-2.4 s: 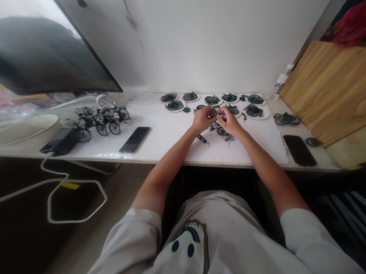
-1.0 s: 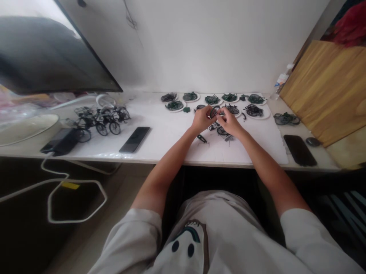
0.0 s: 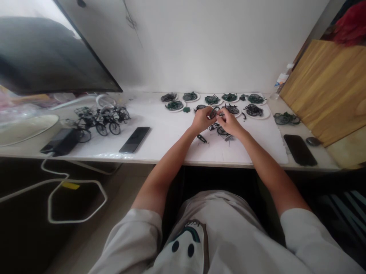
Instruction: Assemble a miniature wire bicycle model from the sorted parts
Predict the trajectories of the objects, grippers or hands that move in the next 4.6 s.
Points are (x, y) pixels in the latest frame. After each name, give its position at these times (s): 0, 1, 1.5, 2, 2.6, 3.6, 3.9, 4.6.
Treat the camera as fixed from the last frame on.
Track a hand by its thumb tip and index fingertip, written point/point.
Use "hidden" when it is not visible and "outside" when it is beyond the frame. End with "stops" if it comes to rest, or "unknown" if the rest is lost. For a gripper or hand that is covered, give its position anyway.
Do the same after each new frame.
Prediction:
left hand: (215, 118)/(211, 117) (214, 115)/(211, 116) (214, 113)/(212, 112) (214, 112)/(212, 109) (215, 111)/(213, 109) (216, 113)/(219, 109) stops
right hand: (215, 117)/(218, 116) (216, 115)/(216, 115) (216, 116)/(215, 113) (215, 117)/(215, 112) (219, 114)/(219, 111) (217, 113)/(220, 114) stops

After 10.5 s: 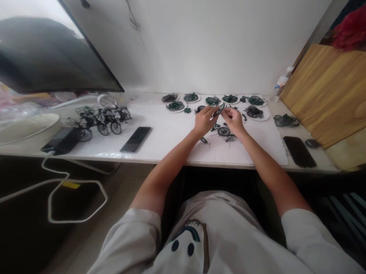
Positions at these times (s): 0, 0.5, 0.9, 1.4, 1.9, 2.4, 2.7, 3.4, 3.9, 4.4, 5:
left hand: (217, 113)/(219, 108) (218, 114)/(220, 108) (218, 113)/(219, 109) (219, 113)/(219, 109) (219, 113)/(220, 109) (219, 114)/(220, 110) (218, 114)/(220, 110) (218, 114)/(218, 112) (217, 114)/(218, 112) stops

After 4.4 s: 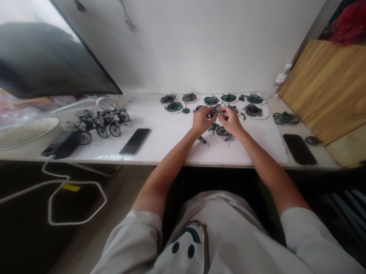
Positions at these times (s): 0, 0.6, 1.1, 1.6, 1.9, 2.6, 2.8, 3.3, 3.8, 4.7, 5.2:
left hand: (215, 114)/(216, 112) (218, 111)/(215, 114) (216, 113)/(213, 116) (217, 112)/(212, 117) (217, 112)/(211, 117) stops
right hand: (215, 114)/(218, 114) (215, 115)/(217, 114) (216, 115)/(217, 114) (216, 115)/(217, 114) (216, 116)/(217, 114) (216, 118)/(217, 115) (216, 119)/(217, 115) (215, 121)/(216, 116) stops

